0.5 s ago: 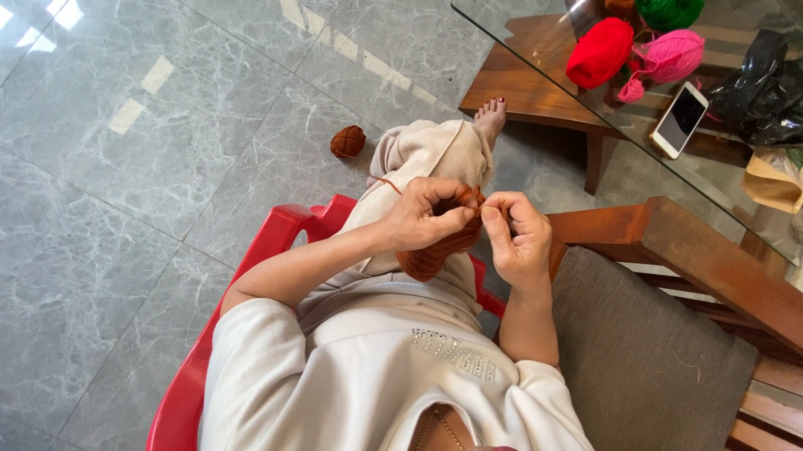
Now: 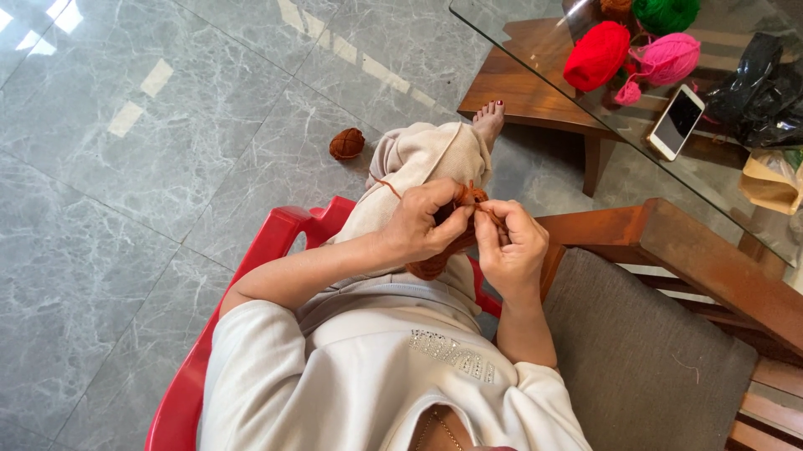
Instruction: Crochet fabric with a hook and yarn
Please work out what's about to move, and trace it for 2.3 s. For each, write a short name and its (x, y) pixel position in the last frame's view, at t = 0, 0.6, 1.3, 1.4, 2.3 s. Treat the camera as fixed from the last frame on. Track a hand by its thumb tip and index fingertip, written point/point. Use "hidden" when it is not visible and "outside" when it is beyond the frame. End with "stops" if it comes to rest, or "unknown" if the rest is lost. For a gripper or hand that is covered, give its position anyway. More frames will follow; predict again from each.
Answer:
orange crochet hook: (489, 213) (495, 214) (550, 200) (549, 200) (517, 198)
left hand: (470, 206)/(468, 208) (475, 205)/(478, 212) (472, 204)/(473, 209) (473, 203)/(472, 210) (467, 189)/(472, 186)
right hand: (478, 211)/(478, 210) (482, 216)/(480, 217) (589, 194)/(541, 197) (588, 191)/(540, 197) (513, 198)/(501, 192)

